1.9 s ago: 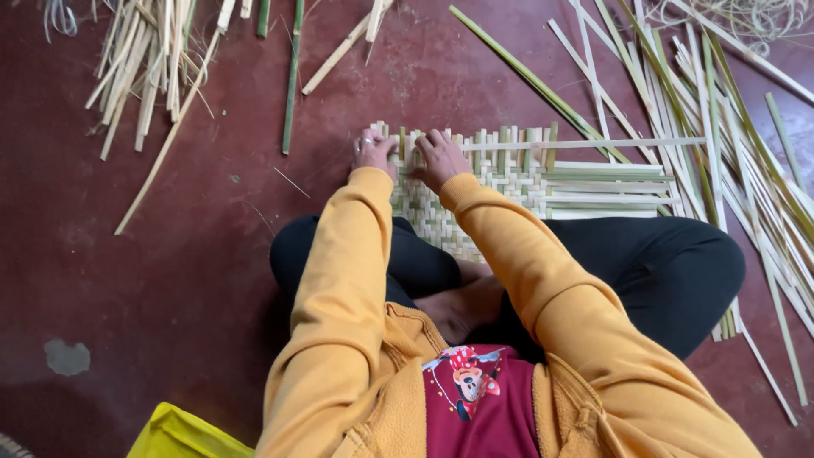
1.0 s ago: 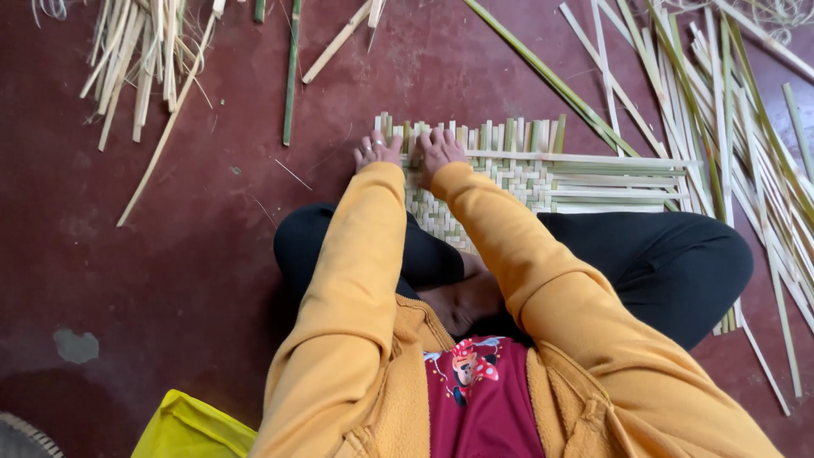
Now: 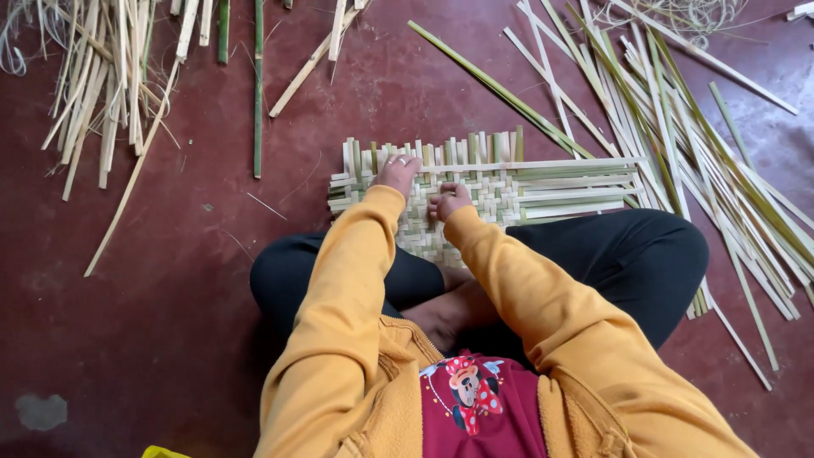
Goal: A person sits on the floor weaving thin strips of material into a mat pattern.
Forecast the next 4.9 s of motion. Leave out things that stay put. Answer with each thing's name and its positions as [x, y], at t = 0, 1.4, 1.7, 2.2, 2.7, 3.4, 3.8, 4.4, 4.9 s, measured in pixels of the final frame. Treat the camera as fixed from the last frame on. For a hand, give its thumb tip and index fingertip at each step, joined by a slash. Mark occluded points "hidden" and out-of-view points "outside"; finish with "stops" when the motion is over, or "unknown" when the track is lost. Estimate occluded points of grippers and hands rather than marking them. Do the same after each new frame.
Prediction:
pale flat bamboo strip: [487, 167] [500, 157] [499, 157] [494, 162] [492, 166] [477, 219] [479, 230] [493, 150] [500, 149]
left hand: [416, 173]/[423, 161] [410, 172]/[414, 159] [402, 176]/[410, 150] [407, 169]/[404, 150] [432, 166]/[437, 162] [427, 173]/[436, 173] [425, 174]/[434, 176] [433, 167]/[433, 160] [411, 170]/[427, 149]
right hand: [444, 196]/[444, 184] [421, 168]/[416, 149] [419, 170]/[424, 169] [417, 165]/[422, 163] [449, 204]/[448, 206] [442, 151]/[442, 146] [435, 154]/[432, 133] [448, 188]/[436, 160] [550, 89]/[487, 66]

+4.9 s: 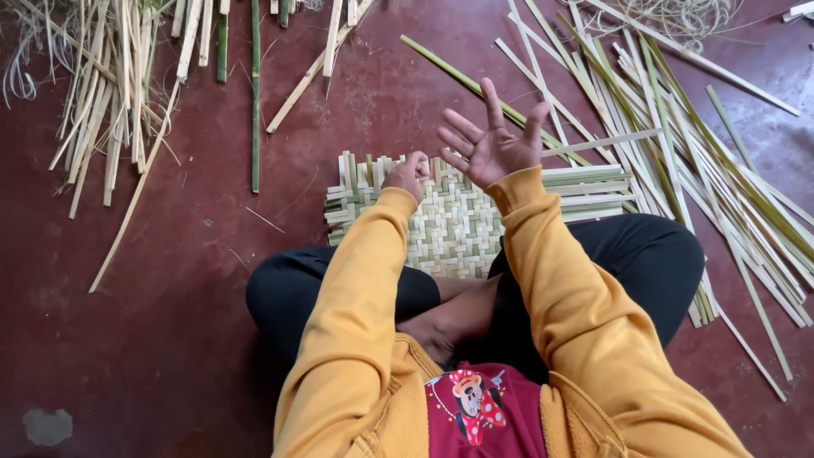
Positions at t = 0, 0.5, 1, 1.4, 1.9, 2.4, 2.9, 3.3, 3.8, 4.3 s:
pale flat bamboo strip: [499, 159] [497, 162] [498, 163] [492, 168] [483, 181] [442, 207] [495, 159] [491, 160] [484, 169] [479, 183]
left hand: [411, 181]/[427, 161] [425, 178]/[432, 157] [417, 182]/[423, 155] [429, 180]/[428, 149] [449, 176]/[456, 177] [443, 180]/[449, 179] [450, 168]/[452, 162] [441, 176]/[451, 160] [456, 168]/[448, 158] [465, 172]/[470, 172]
right hand: [546, 103]/[483, 81] [457, 187]/[457, 187] [451, 171]/[439, 172] [464, 177]/[454, 173] [479, 183]/[473, 174] [455, 161]/[453, 159] [464, 162]/[458, 159] [475, 159]/[465, 164] [495, 171]/[488, 166] [492, 170]/[493, 163]

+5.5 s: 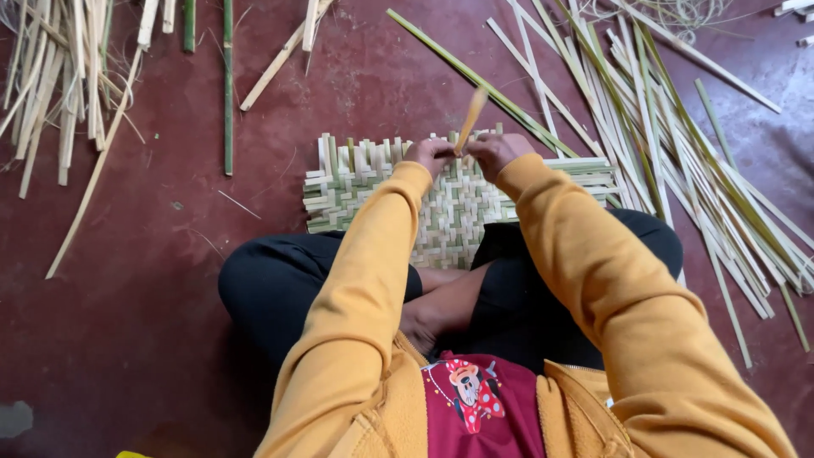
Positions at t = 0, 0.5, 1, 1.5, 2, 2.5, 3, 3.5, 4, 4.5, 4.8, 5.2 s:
pale flat bamboo strip: [466, 134] [459, 127] [429, 166] [496, 159] [485, 165] [493, 164] [490, 180] [481, 167] [488, 154] [487, 155] [485, 155] [489, 165]
left hand: [454, 165]/[461, 158] [455, 166]/[460, 161] [454, 166]/[458, 163] [460, 164]/[459, 160] [449, 166]/[459, 149] [480, 164]/[487, 153] [482, 170]/[485, 173] [470, 170]/[474, 166] [473, 158]/[474, 151] [486, 161]/[476, 148] [485, 159]/[482, 148] [488, 156]/[485, 147]
right hand: [472, 154]/[477, 158] [462, 171]/[465, 162] [466, 154]/[466, 149] [475, 167]/[461, 161] [496, 160]/[488, 162] [497, 147]/[488, 121] [500, 144]/[497, 144] [491, 178]/[487, 176] [497, 134]/[492, 132] [496, 155]/[502, 151] [491, 162]/[496, 156] [495, 169]/[504, 162]

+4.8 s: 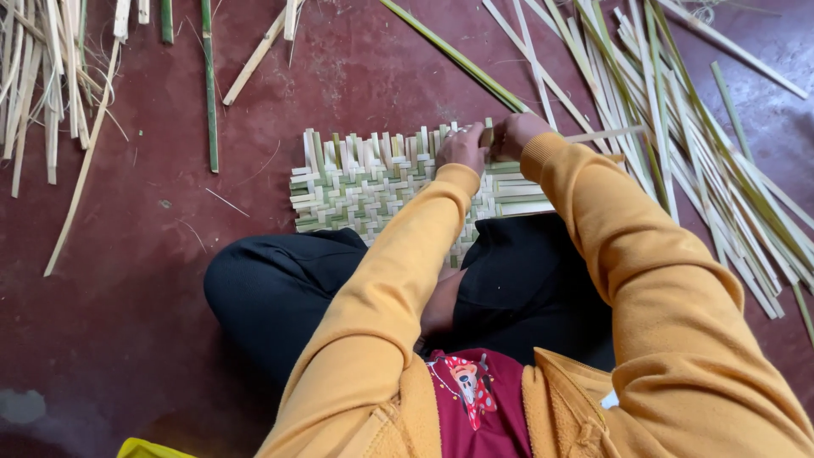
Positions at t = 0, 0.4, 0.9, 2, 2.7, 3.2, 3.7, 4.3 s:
pale flat bamboo strip: [485, 149] [489, 158] [477, 162] [460, 166] [462, 159] stops
left hand: [485, 152]/[482, 142] [487, 149]/[484, 141] [458, 169]/[467, 142] [451, 196]/[439, 162] [388, 214]/[367, 174] [384, 218]/[368, 172] [387, 218]/[368, 174] [387, 223]/[370, 174]
right hand: [492, 155]/[497, 149] [496, 163]/[505, 155] [487, 165]/[493, 160] [454, 191]/[452, 165] [398, 209]/[410, 166] [383, 191]/[402, 149] [395, 162]/[403, 156] [399, 162]/[409, 124]

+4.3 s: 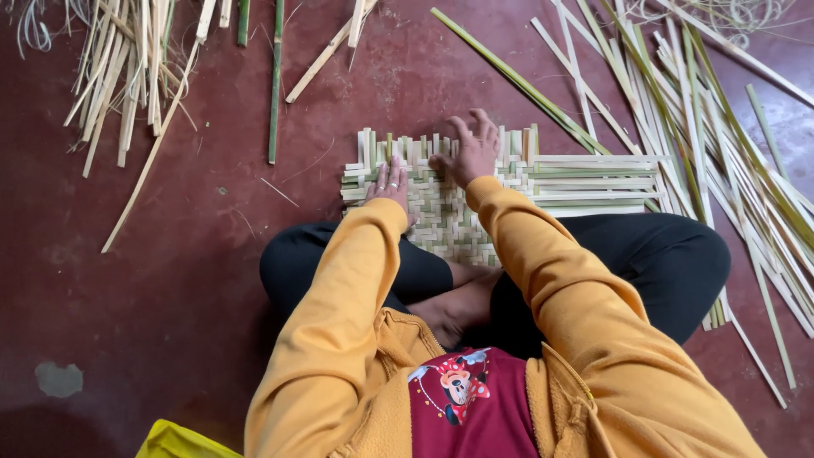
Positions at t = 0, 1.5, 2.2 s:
long yellow-green bamboo strip: [520, 83] [434, 79] [491, 91]
left hand: [414, 221]/[401, 171] [404, 159]/[402, 139] [393, 144]/[391, 132]
right hand: [431, 161]/[445, 124] [497, 102]/[493, 101] [459, 109]/[464, 103]

